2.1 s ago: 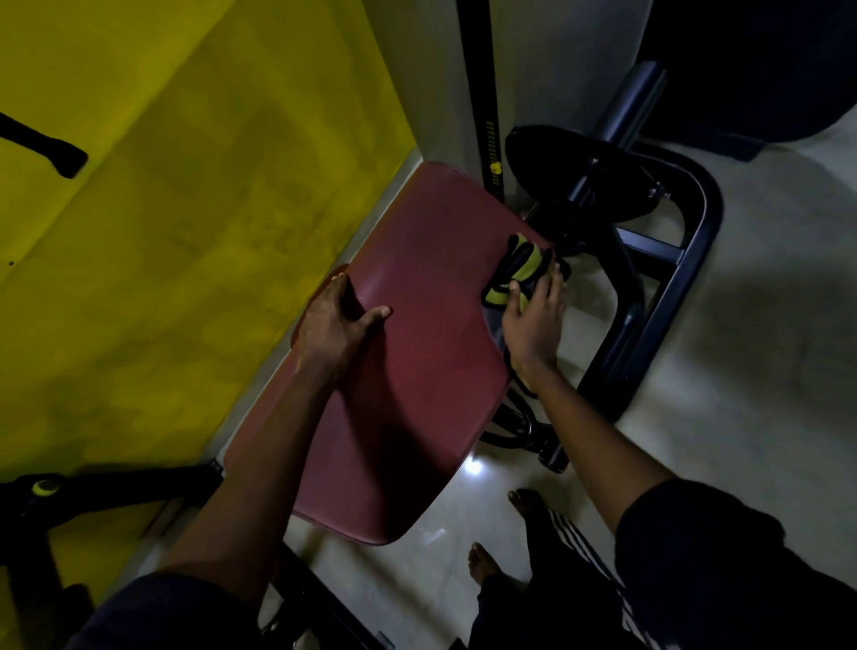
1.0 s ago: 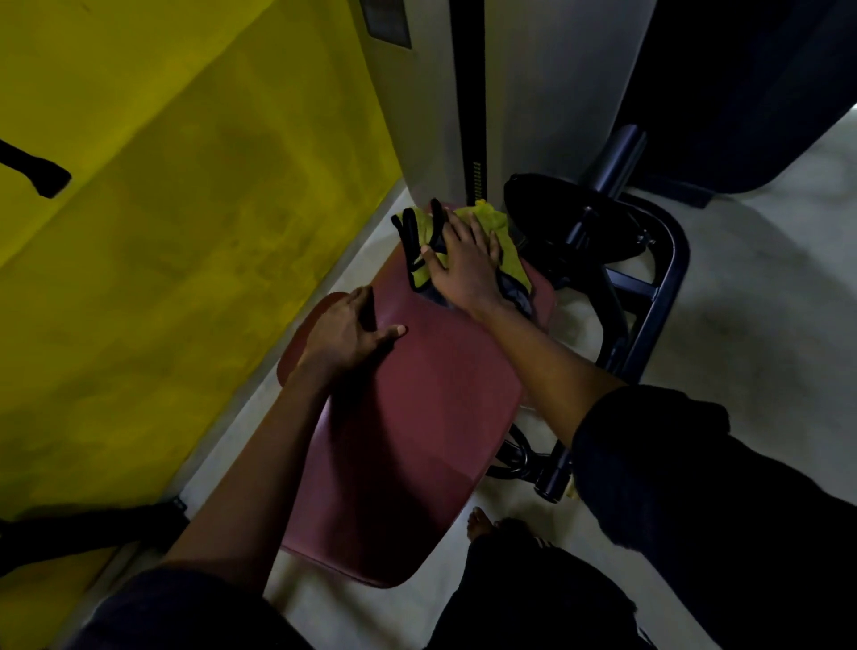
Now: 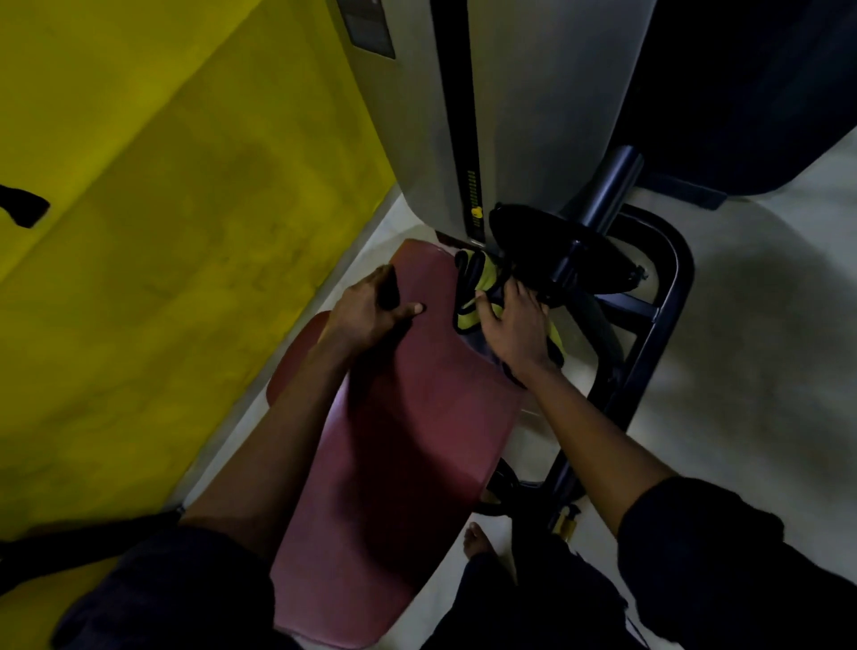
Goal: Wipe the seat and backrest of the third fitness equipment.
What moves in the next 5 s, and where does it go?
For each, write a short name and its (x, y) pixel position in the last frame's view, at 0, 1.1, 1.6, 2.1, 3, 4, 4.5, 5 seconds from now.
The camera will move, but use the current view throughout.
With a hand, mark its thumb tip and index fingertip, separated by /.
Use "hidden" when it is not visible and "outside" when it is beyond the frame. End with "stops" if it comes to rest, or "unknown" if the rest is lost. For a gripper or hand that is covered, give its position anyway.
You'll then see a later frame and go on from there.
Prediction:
yellow and gray cleaning cloth: (502, 308) (458, 263) (445, 279) (394, 318) (283, 441) (211, 516) (225, 487) (275, 422)
left hand: (427, 303)/(401, 274) (422, 303)/(386, 262) (357, 359)/(327, 336) (311, 429)/(285, 401) (225, 586)/(244, 572) (250, 617)/(260, 576) (229, 581)/(239, 559) (223, 521)/(245, 500)
right hand: (481, 296)/(501, 289) (445, 247)/(460, 259) (389, 287)/(405, 277) (338, 336)/(362, 323) (223, 478)/(254, 454) (168, 563)/(195, 533) (184, 538)/(217, 507) (223, 461)/(270, 434)

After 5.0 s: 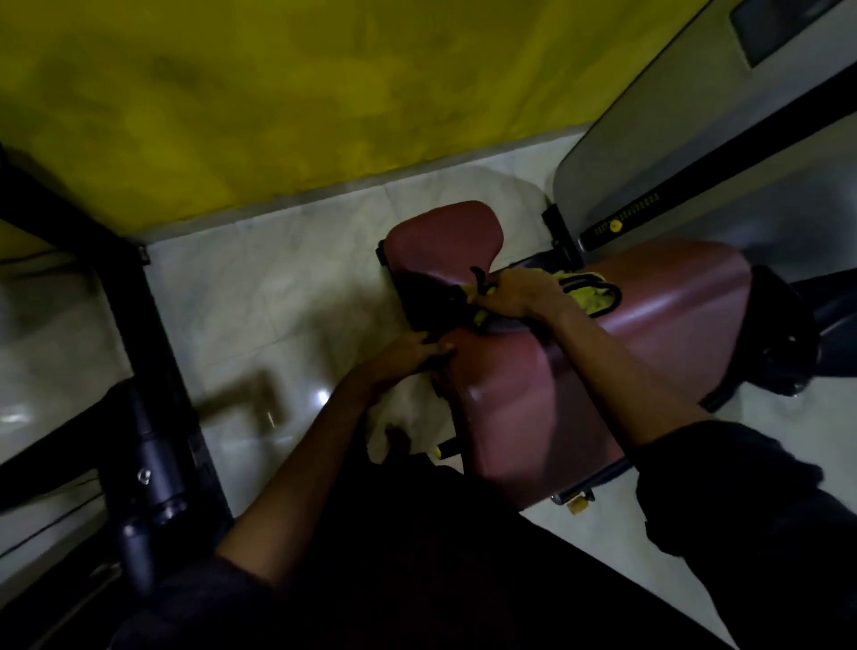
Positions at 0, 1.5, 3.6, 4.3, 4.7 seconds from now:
yellow and gray cleaning cloth: (538, 298) (680, 268) (741, 273) (538, 221) (484, 246)
left hand: (454, 347)/(456, 338) (547, 287)/(524, 293) (644, 241)/(606, 274) (417, 244)/(405, 233) (404, 246)/(399, 224)
right hand: (466, 293)/(494, 297) (612, 247)/(637, 270) (707, 215)/(715, 243) (515, 189)/(524, 204) (467, 228)/(483, 233)

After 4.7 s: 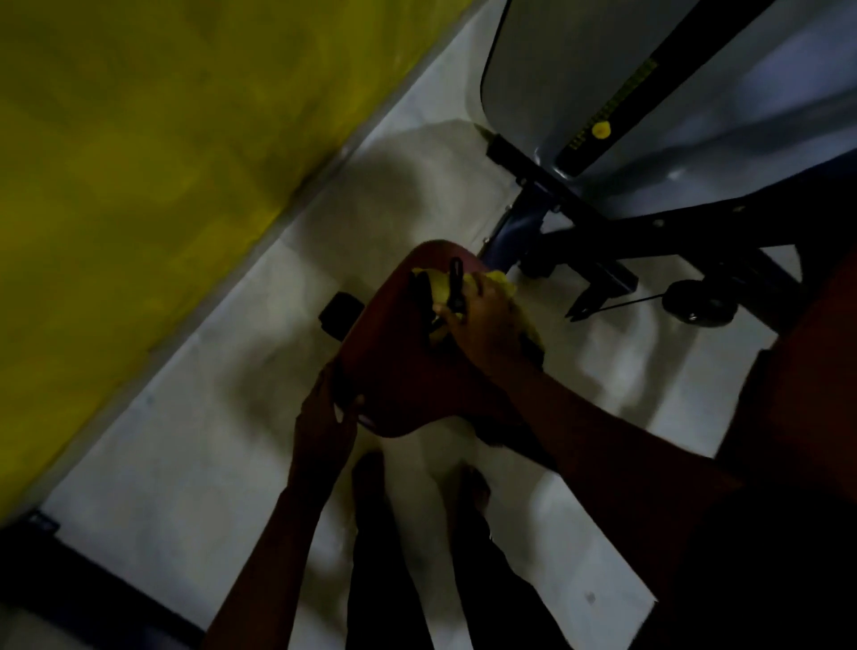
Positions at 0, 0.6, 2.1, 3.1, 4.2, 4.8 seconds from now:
yellow and gray cleaning cloth: (475, 311) (455, 300) (468, 294) (488, 328) (415, 397) (396, 397)
left hand: (362, 398)/(333, 361) (352, 402)/(328, 372) (372, 374)/(353, 348) (379, 365)/(358, 343) (268, 349)/(320, 358) (242, 351)/(317, 357)
right hand: (437, 303)/(461, 287) (408, 301)/(435, 270) (430, 282)/(457, 255) (471, 313)/(504, 309) (391, 436)/(364, 416) (377, 452)/(353, 431)

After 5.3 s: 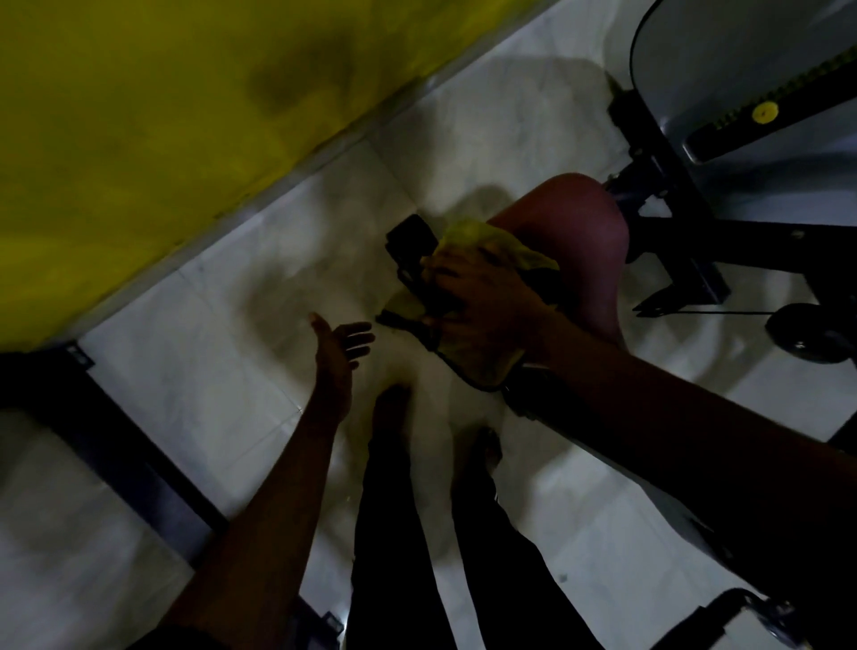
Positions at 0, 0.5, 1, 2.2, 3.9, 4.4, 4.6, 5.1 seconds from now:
yellow and gray cleaning cloth: (469, 298) (526, 268) (543, 245) (598, 313) (504, 335) (532, 286) (544, 291) (591, 259)
left hand: (312, 318)/(375, 329) (363, 283)/(420, 300) (455, 301)/(435, 266) (489, 287)/(469, 233) (431, 281)/(429, 275) (442, 305)/(437, 284) (439, 305)/(436, 282) (442, 308)/(426, 270)
right hand: (428, 312)/(431, 279) (476, 245)/(495, 219) (503, 221)/(521, 202) (605, 283)/(623, 293) (507, 319)/(535, 302) (549, 262)/(586, 262) (484, 326)/(534, 272) (551, 284)/(583, 247)

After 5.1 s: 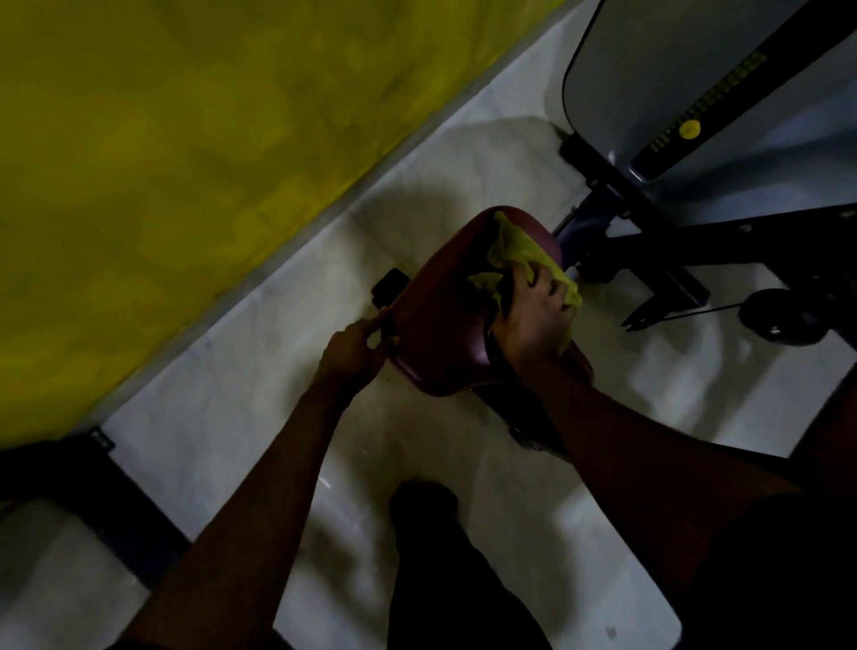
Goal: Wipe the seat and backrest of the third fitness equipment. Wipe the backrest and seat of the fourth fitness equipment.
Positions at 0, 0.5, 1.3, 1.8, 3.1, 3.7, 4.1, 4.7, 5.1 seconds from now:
yellow and gray cleaning cloth: (529, 275) (543, 227) hidden hidden hidden hidden hidden hidden hidden
left hand: (397, 337)/(382, 306) (370, 262)/(335, 204) unknown
right hand: (498, 302)/(520, 265) (544, 244)/(549, 209) unknown

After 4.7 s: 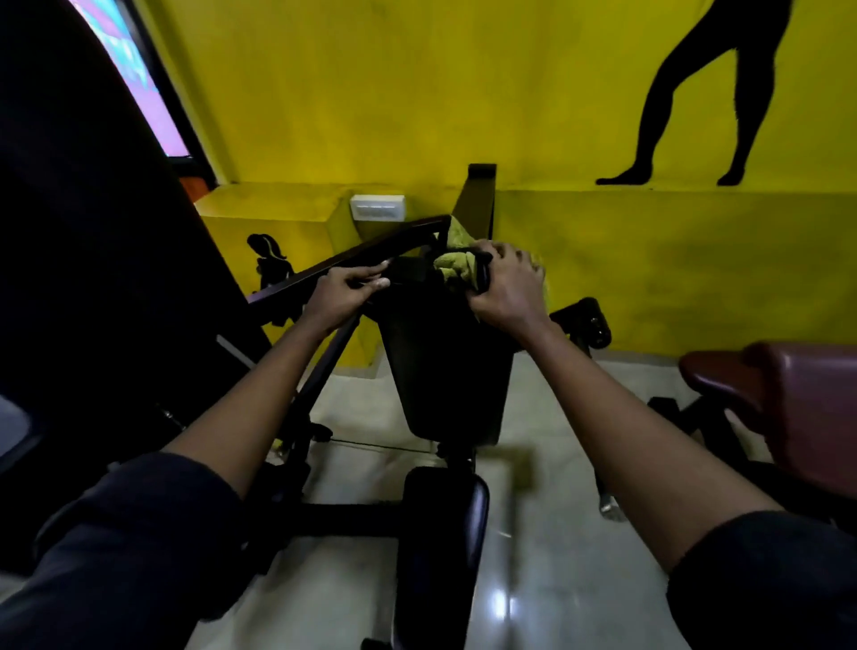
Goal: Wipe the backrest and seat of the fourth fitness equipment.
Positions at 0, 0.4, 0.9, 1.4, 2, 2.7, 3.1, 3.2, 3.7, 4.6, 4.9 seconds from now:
yellow and gray cleaning cloth: (482, 265) (499, 276) (473, 291) (432, 290) (425, 335) (505, 332) (507, 374) (504, 382) (505, 406) (489, 444) (473, 443)
left hand: (388, 283)/(389, 266) (376, 279)/(385, 270) (361, 253)/(381, 264) (358, 202)/(389, 253) (389, 257)/(391, 265) (423, 294)/(432, 265) (420, 296)/(425, 265) (420, 296)/(424, 265) (408, 364)/(425, 334) (417, 391)/(436, 364) (417, 390)/(437, 365)
right hand: (464, 292)/(473, 248) (466, 303)/(503, 268) (426, 333)/(452, 292) (380, 313)/(409, 281) (390, 351)/(423, 325) (488, 328)/(526, 322) (468, 377)/(468, 387) (468, 373)/(474, 385) (472, 404)/(474, 411) (475, 428)/(468, 430) (463, 429)/(456, 429)

